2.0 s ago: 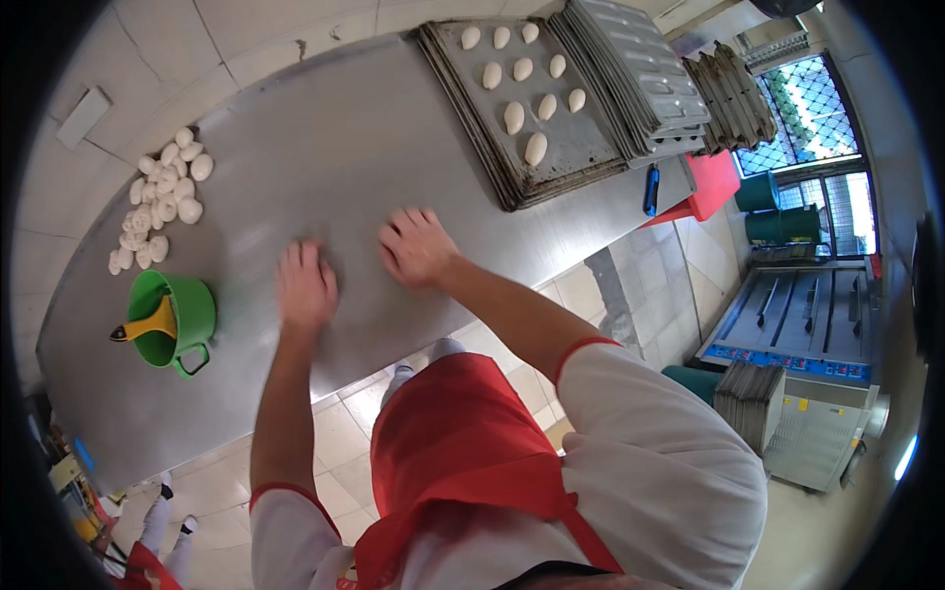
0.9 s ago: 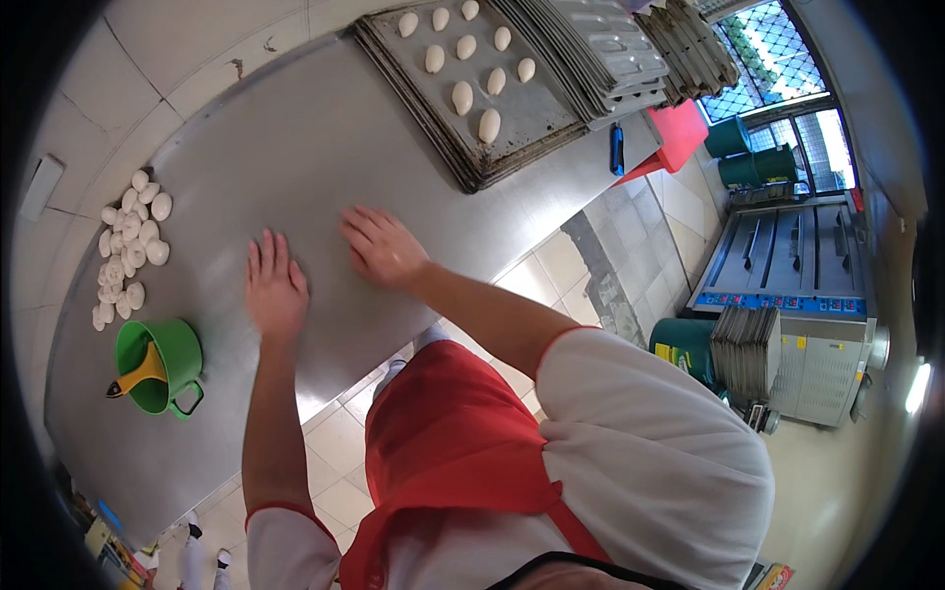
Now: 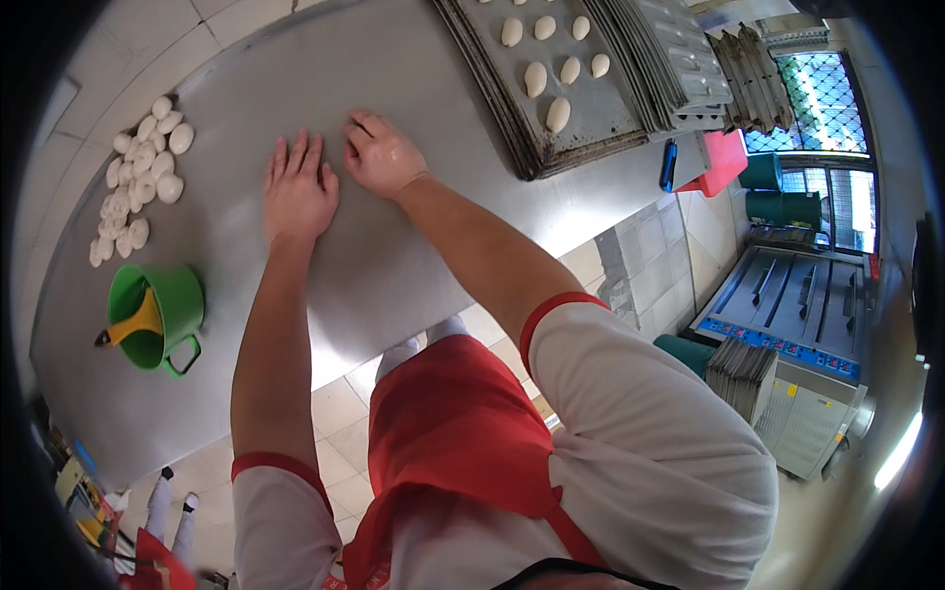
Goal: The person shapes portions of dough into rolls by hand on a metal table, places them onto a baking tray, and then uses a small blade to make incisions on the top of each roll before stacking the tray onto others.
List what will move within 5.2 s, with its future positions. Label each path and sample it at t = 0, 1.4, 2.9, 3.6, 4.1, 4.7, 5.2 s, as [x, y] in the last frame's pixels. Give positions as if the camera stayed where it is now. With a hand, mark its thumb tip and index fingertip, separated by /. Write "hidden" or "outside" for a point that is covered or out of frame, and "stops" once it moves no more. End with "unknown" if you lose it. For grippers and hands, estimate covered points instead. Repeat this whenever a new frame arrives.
blue utility knife: [669, 165] [669, 165] [656, 208] [661, 239] [617, 179] [565, 139] [577, 156]
left hand: [326, 165]/[319, 135] [580, 78]/[577, 64] [580, 116]/[581, 100] [569, 77]/[563, 61] [531, 88]/[529, 70] [542, 129]/[537, 125] [543, 131]/[547, 116]
right hand: [349, 150]/[347, 129] [610, 112]/[624, 99] [644, 211]/[633, 206] [644, 247]/[637, 239] [602, 186]/[600, 184] [562, 180]/[571, 139] [577, 195]/[581, 154]

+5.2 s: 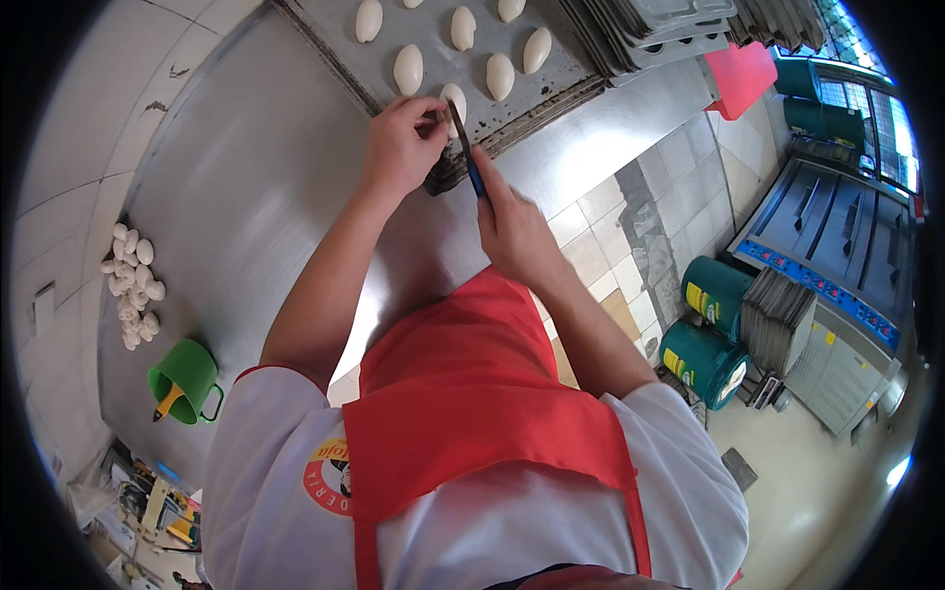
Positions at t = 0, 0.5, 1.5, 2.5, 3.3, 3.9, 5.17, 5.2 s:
blue utility knife: [471, 159] [505, 182] [534, 98] [563, 89] [560, 139] [428, 145] [478, 79] [482, 85]
left hand: [442, 122]/[441, 102] [447, 123]/[446, 99] [491, 82]/[493, 62] [522, 55]/[520, 46] [489, 51]/[487, 23] [398, 86]/[393, 75] [446, 38]/[442, 30] [446, 38]/[442, 31]
right hand: [486, 203]/[483, 148] [515, 219]/[509, 162] [535, 140]/[540, 86] [559, 136]/[567, 85] [556, 190]/[563, 133] [444, 181]/[442, 120] [490, 115]/[491, 61] [495, 123]/[495, 69]

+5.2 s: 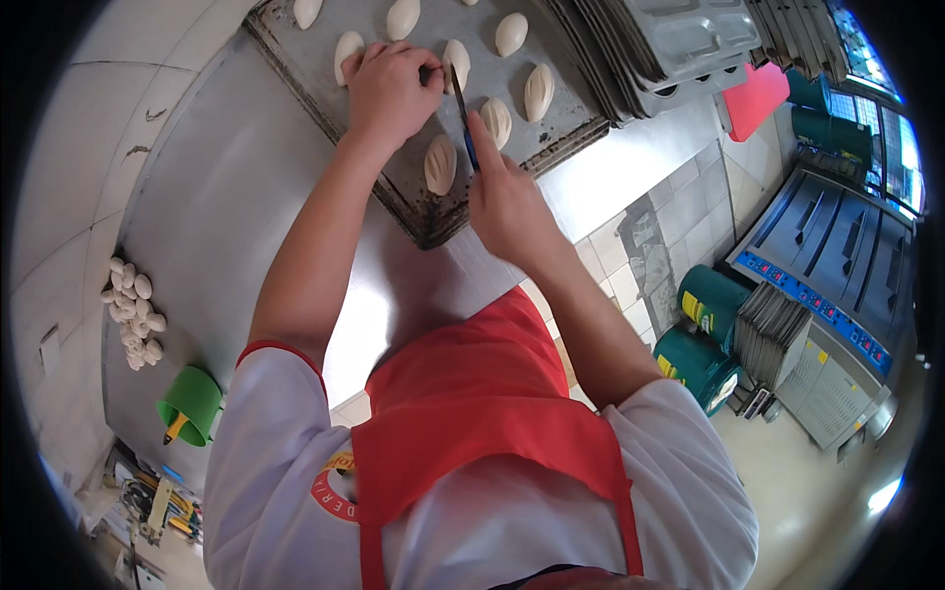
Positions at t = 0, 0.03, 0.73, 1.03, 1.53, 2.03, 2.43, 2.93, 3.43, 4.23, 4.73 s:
blue utility knife: [468, 136] [472, 144] [478, 124] [519, 48] [518, 65] [525, 116] [352, 88] [364, 70] [374, 92] [421, 32] [420, 46]
left hand: [436, 72]/[431, 62] [436, 73]/[431, 63] [448, 70]/[447, 48] [484, 39]/[482, 26] [500, 41]/[504, 24] [499, 34]/[500, 16] [336, 67]/[331, 63] [352, 63]/[348, 43] [353, 62]/[352, 41] [401, 18]/[399, 4] [405, 24]/[407, 3]
right hand: [481, 170]/[484, 107] [486, 180]/[488, 117] [491, 165]/[489, 108] [517, 89]/[535, 35] [521, 106]/[536, 53] [533, 155]/[542, 96] [365, 142]/[371, 63] [374, 113]/[375, 43] [391, 133]/[392, 72] [425, 70]/[442, 8] [426, 89]/[437, 34]

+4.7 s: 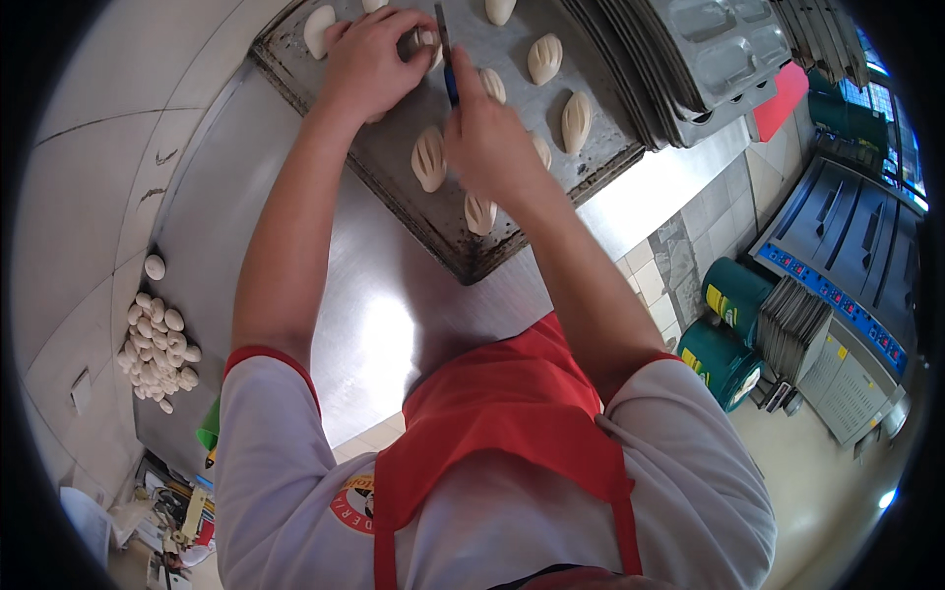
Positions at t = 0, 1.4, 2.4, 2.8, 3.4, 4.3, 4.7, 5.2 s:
blue utility knife: [449, 77] [522, 71] [453, 2] [461, 19] [398, 61] [412, 85] [322, 68] [342, 104]
left hand: [429, 50]/[428, 26] [485, 9]/outside outside outside [360, 14]/[353, 3] [355, 4]/outside [310, 42]/[310, 35] [318, 41]/[316, 25]
right hand: [459, 125]/[465, 61] [536, 114]/[535, 53] [466, 40]/outside [474, 53]/outside [421, 110]/[415, 48] [431, 135]/[430, 51] [346, 121]/[343, 49] [373, 158]/[363, 77]

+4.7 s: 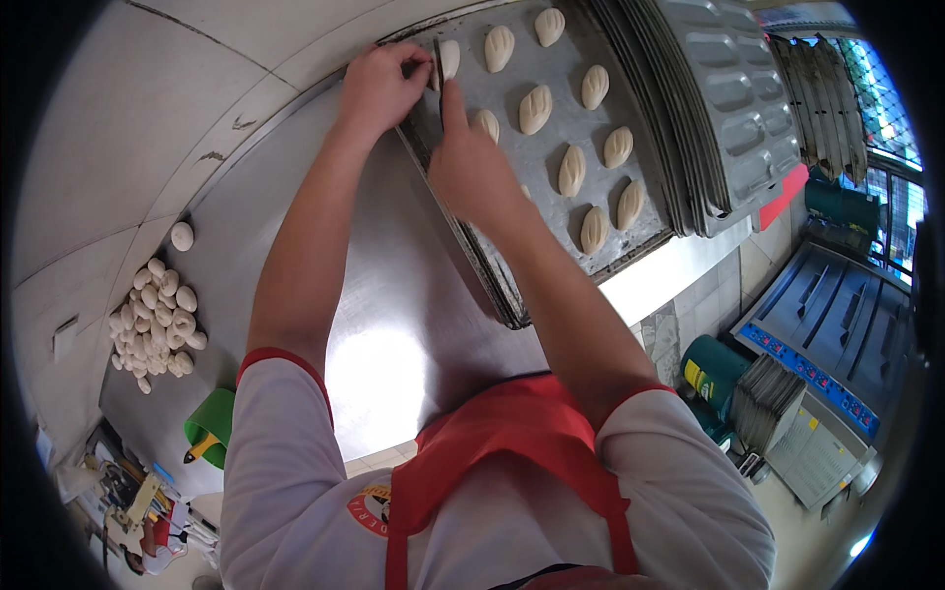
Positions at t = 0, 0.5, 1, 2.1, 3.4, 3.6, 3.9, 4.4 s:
blue utility knife: [442, 97] [453, 139] [461, 205] [464, 346] stops
left hand: [424, 66]/[424, 59] [434, 69]/[432, 52] [437, 63]/[431, 39] [404, 170]/[408, 178] [447, 172]/[444, 183] [439, 179]/[439, 188] [422, 219]/[421, 210] [438, 256]/[436, 244]
right hand: [448, 154]/[461, 87] [467, 196]/[475, 120] [469, 257]/[471, 185] [572, 258]/[563, 251] [608, 260]/[605, 241] [608, 247]/[609, 248] [632, 250]/[619, 255] [614, 243]/[612, 224]

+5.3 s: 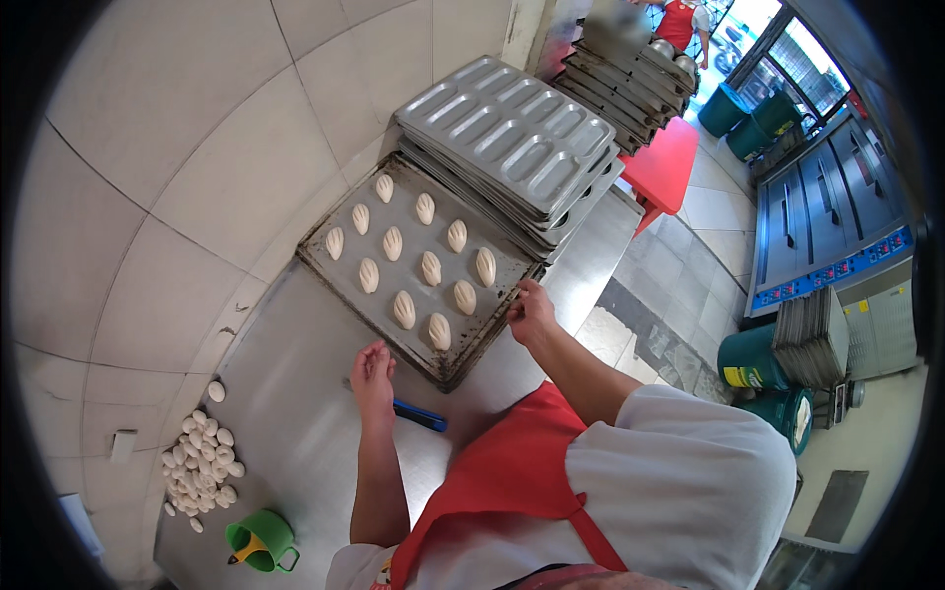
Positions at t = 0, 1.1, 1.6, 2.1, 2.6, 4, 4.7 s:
flat metal baking tray: [416, 265] [416, 265] [412, 260] [408, 270] [496, 164] [507, 134] [507, 134]
oval dough roll: [465, 296] [465, 296] [465, 296] [440, 311] [554, 198] [567, 161] [567, 161]
oval dough roll: [486, 265] [486, 265] [486, 265] [474, 279] [584, 174] [579, 138] [579, 138]
oval dough roll: [431, 267] [431, 267] [431, 267] [413, 278] [509, 163] [531, 136] [531, 136]
oval dough roll: [403, 308] [403, 308] [403, 308] [375, 320] [458, 204] [512, 165] [512, 165]
left hand: [382, 348]/[381, 343] [489, 319]/[492, 299] [478, 331]/[480, 321] [435, 371]/[401, 361] [440, 422]/[415, 422] [326, 479]/[299, 485] [237, 454]/[226, 467]
right hand: [519, 282]/[523, 288] [514, 291]/[511, 294] [492, 301]/[491, 309] [477, 310]/[470, 299] [606, 220]/[601, 215] [416, 481]/[378, 471] [296, 407]/[296, 392]

